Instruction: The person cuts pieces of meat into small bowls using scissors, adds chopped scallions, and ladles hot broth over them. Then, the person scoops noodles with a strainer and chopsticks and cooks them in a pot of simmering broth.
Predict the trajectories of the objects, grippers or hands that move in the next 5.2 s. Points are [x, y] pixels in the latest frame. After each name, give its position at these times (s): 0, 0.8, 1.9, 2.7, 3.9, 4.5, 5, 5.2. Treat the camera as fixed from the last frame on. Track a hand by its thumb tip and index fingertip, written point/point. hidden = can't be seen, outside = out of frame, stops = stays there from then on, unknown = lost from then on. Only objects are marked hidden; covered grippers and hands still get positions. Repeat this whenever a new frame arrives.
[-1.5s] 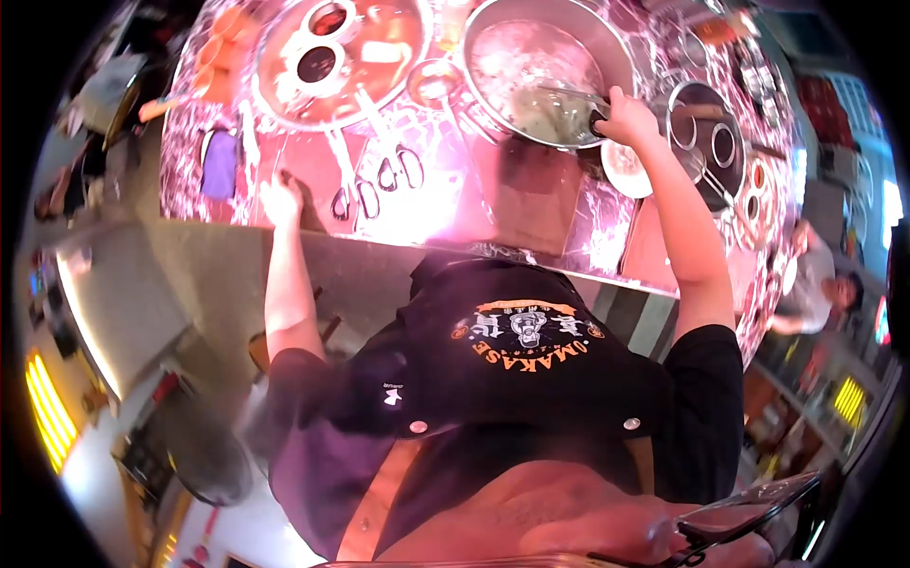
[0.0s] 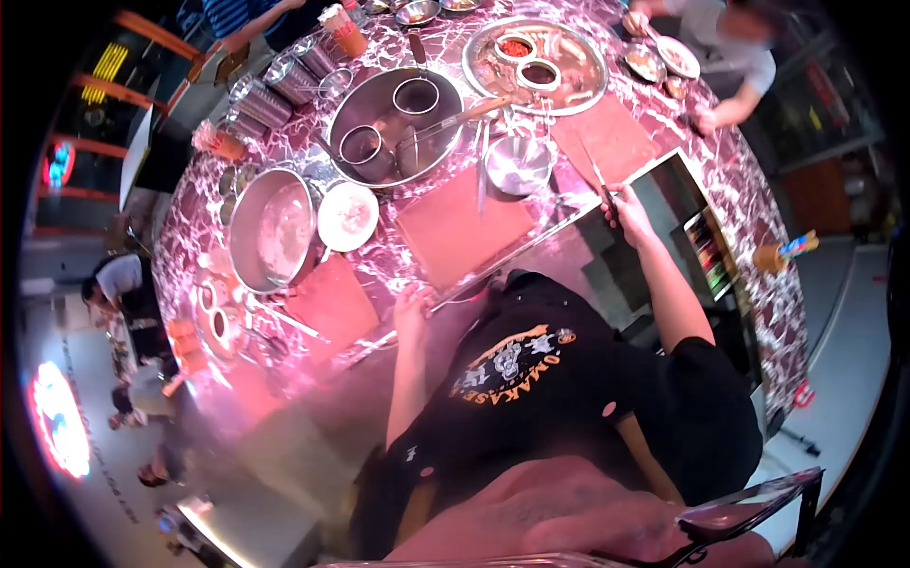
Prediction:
black-handled kitchen scissors: [599, 179] hidden [561, 17] [538, 18] [519, 21] [575, 36] [557, 147] [559, 141]
thin two-pronged metal fork: hidden [507, 197] hidden hidden [506, 33] [528, 53] [515, 186] [516, 189]
pale piece of meat: hidden hidden hidden hidden [501, 21] [528, 32] [517, 165] [519, 169]
left hand: [419, 293]/[415, 283] [523, 218]/[514, 215] [514, 38]/[515, 37] [518, 43]/[516, 43] [509, 39]/[507, 39] [529, 68]/[525, 65] [517, 206]/[516, 200] [518, 208]/[518, 202]
right hand: [608, 195]/[607, 191] [522, 17]/[515, 16] [576, 19]/[566, 15] [554, 21]/[544, 13] [539, 24]/[527, 15] [608, 49]/[594, 29] [597, 144]/[577, 133] [599, 141]/[579, 124]

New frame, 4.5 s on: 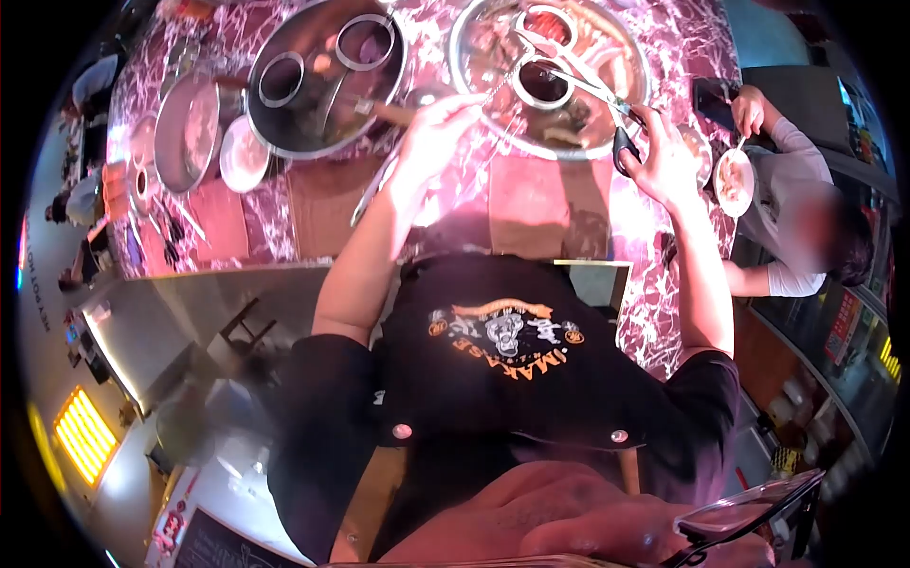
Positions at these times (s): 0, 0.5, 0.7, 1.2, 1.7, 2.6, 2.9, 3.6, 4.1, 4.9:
black-handled kitchen scissors: [600, 97] [457, 212] [458, 213] [455, 216] [455, 221] [459, 223] [494, 221] [628, 52] [640, 36] [635, 33]
thin two-pronged metal fork: [500, 82] [384, 228] [386, 229] [398, 227] [393, 239] [396, 243] [370, 234] [534, 81] [552, 55] [574, 24]
pale piece of meat: [529, 50] [397, 210] [395, 216] [404, 208] [405, 213] hidden hidden hidden hidden hidden
left hand: [479, 109]/[484, 96] [373, 251]/[380, 240] [376, 250]/[384, 240] [384, 249]/[393, 239] [382, 251]/[386, 250] [381, 263]/[391, 257] [361, 256]/[371, 251] [515, 100]/[518, 93] [561, 34]/[560, 34] [569, 34]/[566, 28]
right hand: [628, 148]/[638, 109] [503, 240]/[489, 213] [501, 246]/[495, 211] [493, 246]/[485, 214] [488, 253]/[485, 221] [488, 252]/[488, 224] [523, 252]/[521, 230] [644, 50]/[644, 40] [660, 58]/[656, 42] [661, 53]/[653, 42]

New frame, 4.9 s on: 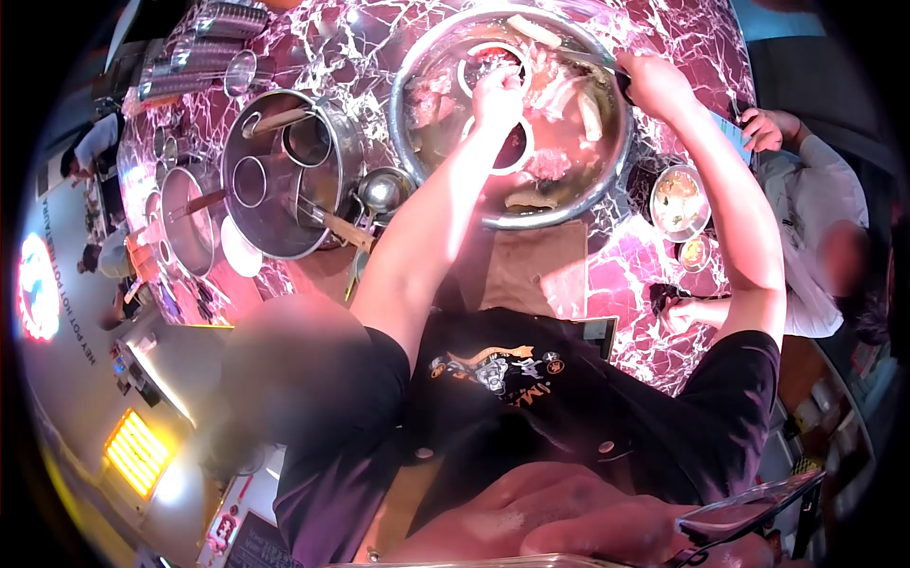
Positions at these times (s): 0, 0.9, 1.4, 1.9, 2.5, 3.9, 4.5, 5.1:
black-handled kitchen scissors: [597, 61] [422, 309] [411, 319] [428, 314] [422, 316] [409, 312] [417, 314] [448, 325]
thin two-pronged metal fork: [522, 62] [374, 321] [370, 329] [370, 316] [377, 309] [370, 327] [370, 327] [340, 336]
long pale strip of meat: [535, 31] [381, 293] [380, 299] [376, 289] [375, 286] [380, 297] [382, 299] hidden
left hand: [515, 78]/[514, 69] [378, 341]/[384, 330] [367, 343]/[378, 335] [365, 333]/[374, 326] [372, 326]/[379, 318] [367, 343]/[367, 332] [368, 345]/[369, 332] [330, 351]/[331, 339]
right hand: [633, 83]/[623, 67] [458, 335]/[445, 307] [437, 343]/[428, 314] [463, 338]/[451, 312] [459, 344]/[449, 315] [437, 337]/[433, 307] [449, 339]/[438, 312] [483, 353]/[471, 327]

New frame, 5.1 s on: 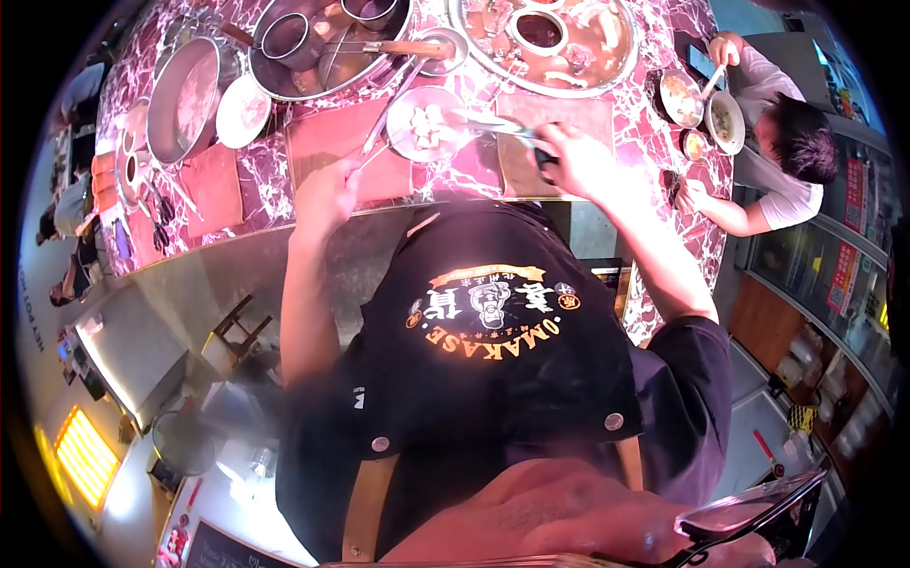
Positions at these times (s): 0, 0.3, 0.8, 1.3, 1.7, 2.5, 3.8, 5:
black-handled kitchen scissors: [518, 133] [600, 91] [632, 105] [633, 75] [617, 68] [623, 78] [602, 85] [477, 138]
thin two-pronged metal fork: [374, 156] [437, 126] [487, 106] [531, 91] [558, 84] [562, 82] [525, 63] [404, 150]
pinkish chunk of meat: hidden [566, 68] [566, 68] [566, 68] [565, 68] [567, 70] [528, 52] [427, 118]
left hand: [356, 174]/[357, 165] [432, 142]/[433, 136] [562, 101]/[564, 102] [562, 96]/[563, 94] [549, 103]/[553, 99] [557, 91]/[561, 88] [511, 79]/[519, 80] [393, 166]/[403, 161]
right hand: [553, 167]/[543, 133] [633, 112]/[624, 93] [649, 116]/[642, 105] [661, 103]/[656, 77] [646, 79]/[635, 67] [651, 99]/[644, 79] [627, 114]/[623, 86] [515, 161]/[504, 138]

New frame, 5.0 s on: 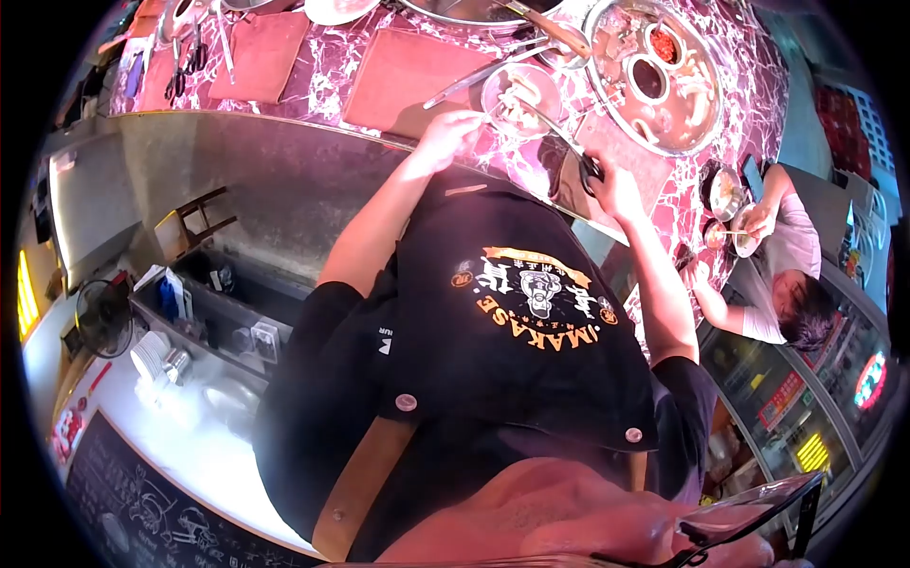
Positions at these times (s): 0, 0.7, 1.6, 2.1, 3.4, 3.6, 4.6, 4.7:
black-handled kitchen scissors: [567, 139] [577, 128] [590, 135] [584, 143] [585, 142] [577, 143] [584, 116] [590, 119]
thin two-pronged metal fork: [496, 112] [492, 111] [499, 113] [499, 114] [489, 115] [510, 115] [494, 86] [482, 91]
left hand: [478, 121]/[488, 122] [480, 122]/[484, 114] [483, 123]/[491, 123] [482, 122]/[485, 123] [476, 124]/[474, 122] [494, 131]/[493, 128] [473, 116]/[468, 112] [462, 120]/[456, 114]
right hand: [590, 176]/[590, 152] [606, 166]/[610, 135] [616, 175]/[618, 146] [606, 181]/[607, 158] [599, 180]/[604, 155] [590, 190]/[598, 164] [621, 148]/[609, 121] [627, 154]/[619, 125]

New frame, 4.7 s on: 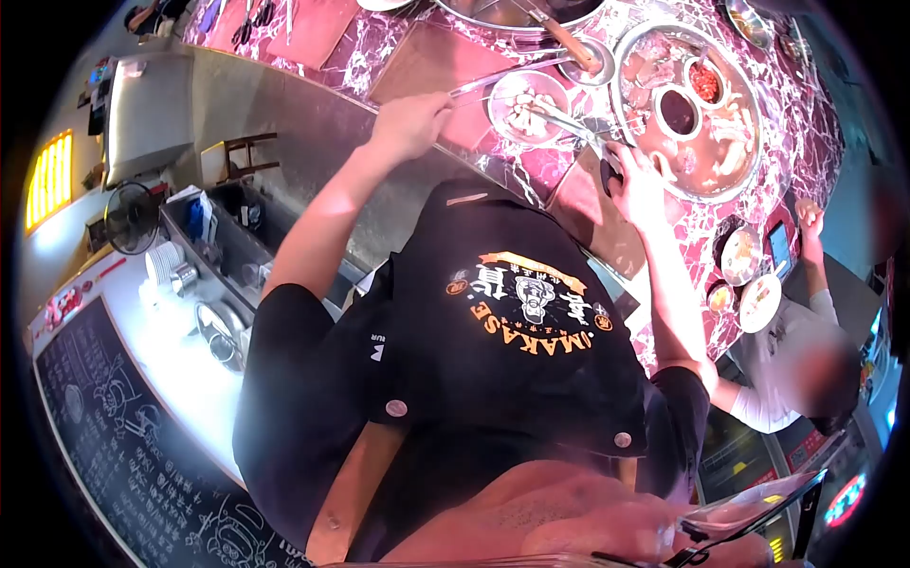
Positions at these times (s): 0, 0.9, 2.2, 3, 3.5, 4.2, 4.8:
black-handled kitchen scissors: [584, 133] outside [458, 46] outside outside [424, 31] outside
thin two-pronged metal fork: [472, 88] [399, 53] [353, 34] [317, 45] [337, 40] [348, 43] [351, 29]
small steel bowl: [529, 108] [431, 73] [425, 61] stops
yellowish radish chunk: hidden hidden hidden hidden outside [394, 34] hidden
left hand: [446, 112]/[444, 107] [397, 72]/[404, 63] [344, 49]/[350, 41] [309, 71]/[313, 67] [323, 54]/[330, 45] [335, 60]/[342, 53] [339, 44]/[346, 38]
right hand: [620, 178]/[614, 145] outside [482, 50]/[474, 37] outside outside [441, 37]/[447, 32] outside

